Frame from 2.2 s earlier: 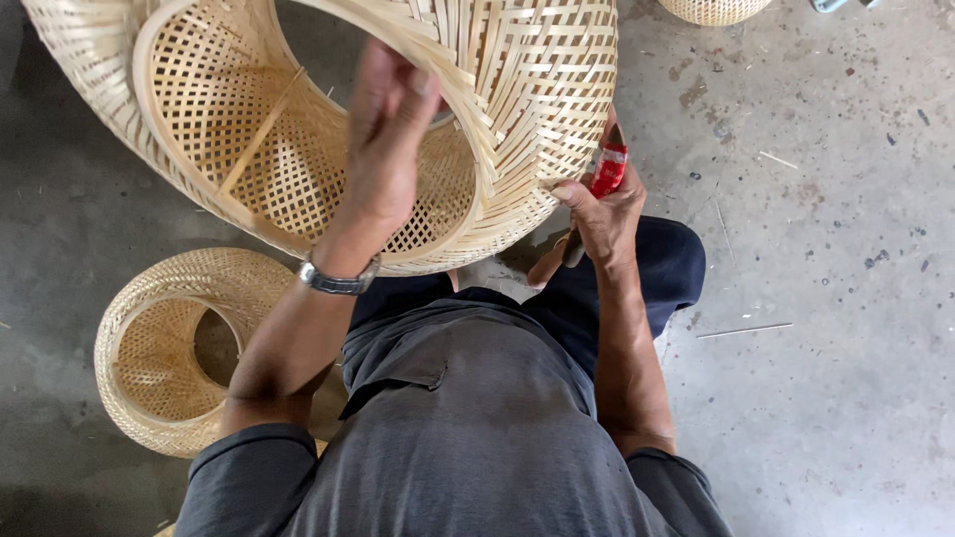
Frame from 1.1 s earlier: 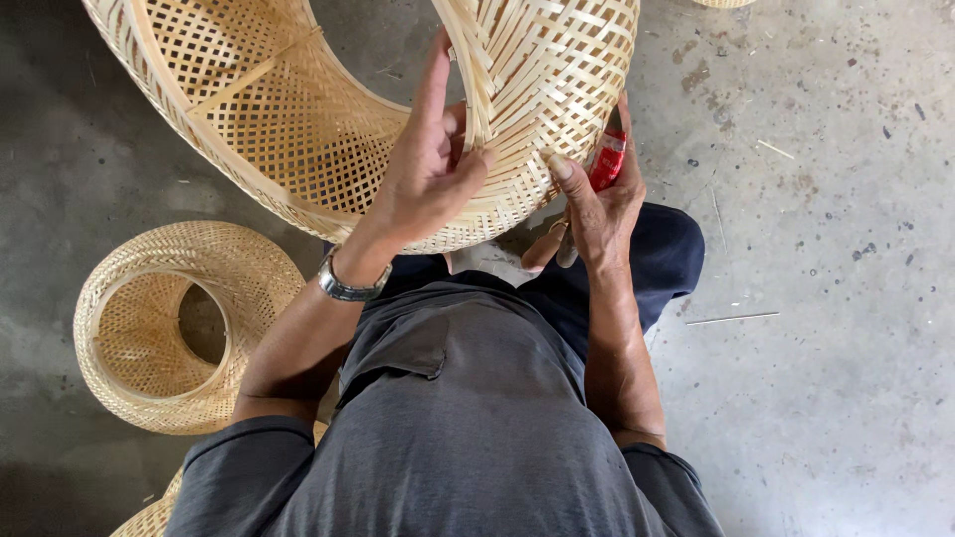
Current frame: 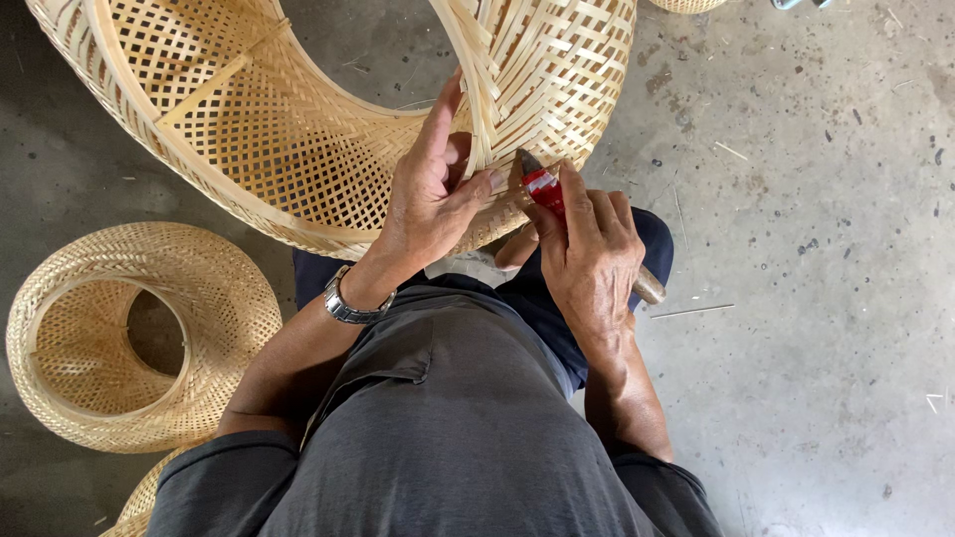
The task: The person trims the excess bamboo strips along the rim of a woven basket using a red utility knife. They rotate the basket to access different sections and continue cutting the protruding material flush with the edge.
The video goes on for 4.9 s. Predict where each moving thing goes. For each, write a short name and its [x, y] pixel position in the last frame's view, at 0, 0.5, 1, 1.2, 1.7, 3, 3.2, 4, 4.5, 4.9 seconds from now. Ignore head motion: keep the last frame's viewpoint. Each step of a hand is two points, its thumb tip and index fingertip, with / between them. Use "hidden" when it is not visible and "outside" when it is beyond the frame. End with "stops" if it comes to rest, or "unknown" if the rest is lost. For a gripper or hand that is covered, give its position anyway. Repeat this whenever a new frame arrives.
large woven bamboo basket: [340, 82] [338, 82] [329, 83] [325, 85] [315, 87] [319, 90] [323, 93] [319, 92] [354, 92] [351, 94]
red knife with wooden handle: [575, 218] [571, 222] [564, 213] [561, 216] [545, 213] [556, 215] [595, 197] [567, 203] [567, 220] [565, 223]
left hand: [506, 173]/[458, 76] [506, 172]/[466, 75] [493, 169]/[466, 78] [493, 159]/[479, 90] [479, 146]/[480, 122] [448, 135]/[449, 95] [447, 132]/[444, 97] [448, 149]/[421, 122] [460, 169]/[419, 167] [457, 172]/[420, 175]
right hand: [532, 206]/[567, 165] [524, 209]/[558, 165] [526, 206]/[546, 169] [522, 205]/[549, 163] [515, 205]/[530, 160] [531, 180]/[542, 127] [545, 171]/[601, 121] [528, 180]/[575, 122] [529, 197]/[579, 144] [527, 201]/[576, 148]

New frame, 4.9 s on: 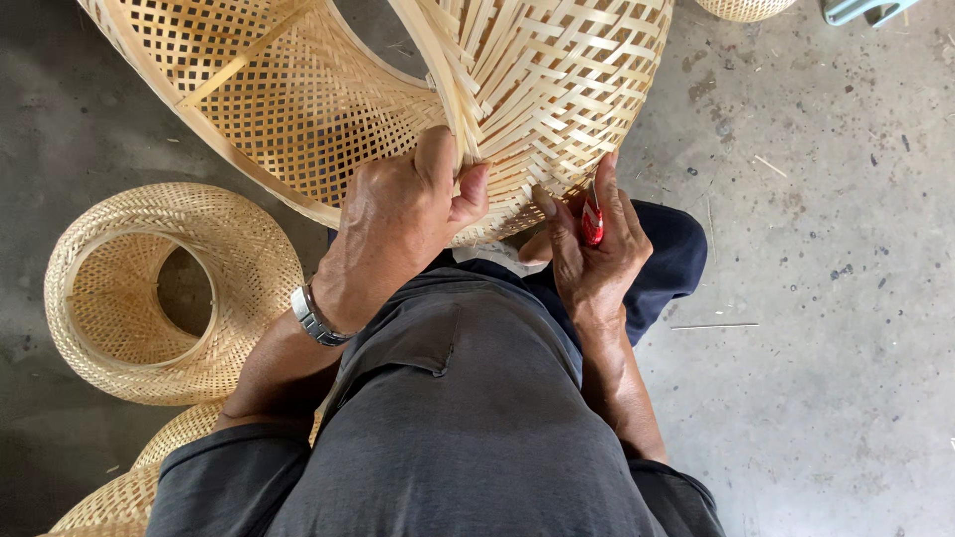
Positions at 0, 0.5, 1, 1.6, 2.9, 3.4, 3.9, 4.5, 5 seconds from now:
large woven bamboo basket: [385, 81] [393, 68] [432, 64] [413, 74] [401, 81] [392, 86] [389, 84] [387, 84] [378, 85]
red knife with wooden handle: [592, 227] [624, 236] [647, 216] [608, 209] [594, 250] [593, 241] [590, 243] [592, 239] [592, 234]
left hand: [487, 167]/[449, 168] [480, 160]/[478, 117] [539, 90]/[561, 41] [533, 123]/[542, 44] [538, 174]/[542, 88] [526, 185]/[535, 101] [527, 182]/[532, 97] [516, 181]/[530, 104] [515, 176]/[524, 97]
right hand: [554, 201]/[611, 150] [575, 197]/[632, 177] [605, 204]/[654, 143] [572, 195]/[629, 132] [568, 236]/[597, 200] [551, 230]/[587, 188] [549, 224]/[585, 185] [545, 224]/[570, 184] [555, 208]/[566, 180]

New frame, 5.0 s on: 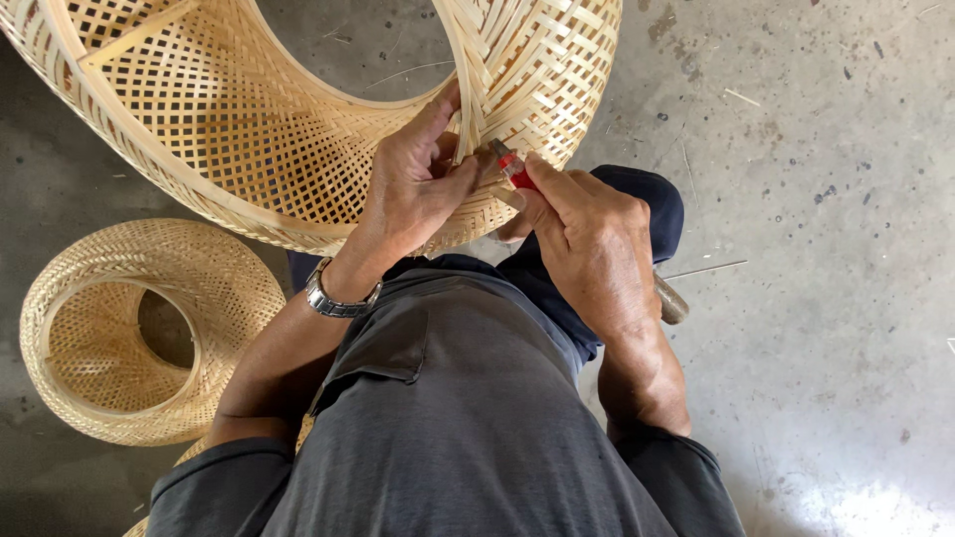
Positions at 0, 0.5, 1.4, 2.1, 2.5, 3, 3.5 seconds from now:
large woven bamboo basket: [313, 82] [309, 79] [281, 73] [270, 69] [270, 74] stops
red knife with wooden handle: [560, 213] [566, 206] [521, 188] [520, 192] [513, 184] stops
left hand: [477, 159]/[472, 74] [483, 146]/[465, 59] [455, 139]/[426, 38] [436, 127]/[406, 39] [437, 138]/[408, 37] [439, 140]/[407, 42] [441, 143]/[407, 54]
right hand: [517, 191]/[525, 160] [517, 179]/[527, 149] [492, 176]/[505, 126] [507, 189]/[509, 134] [489, 178]/[486, 141] [496, 177]/[487, 144] [501, 174]/[489, 145]

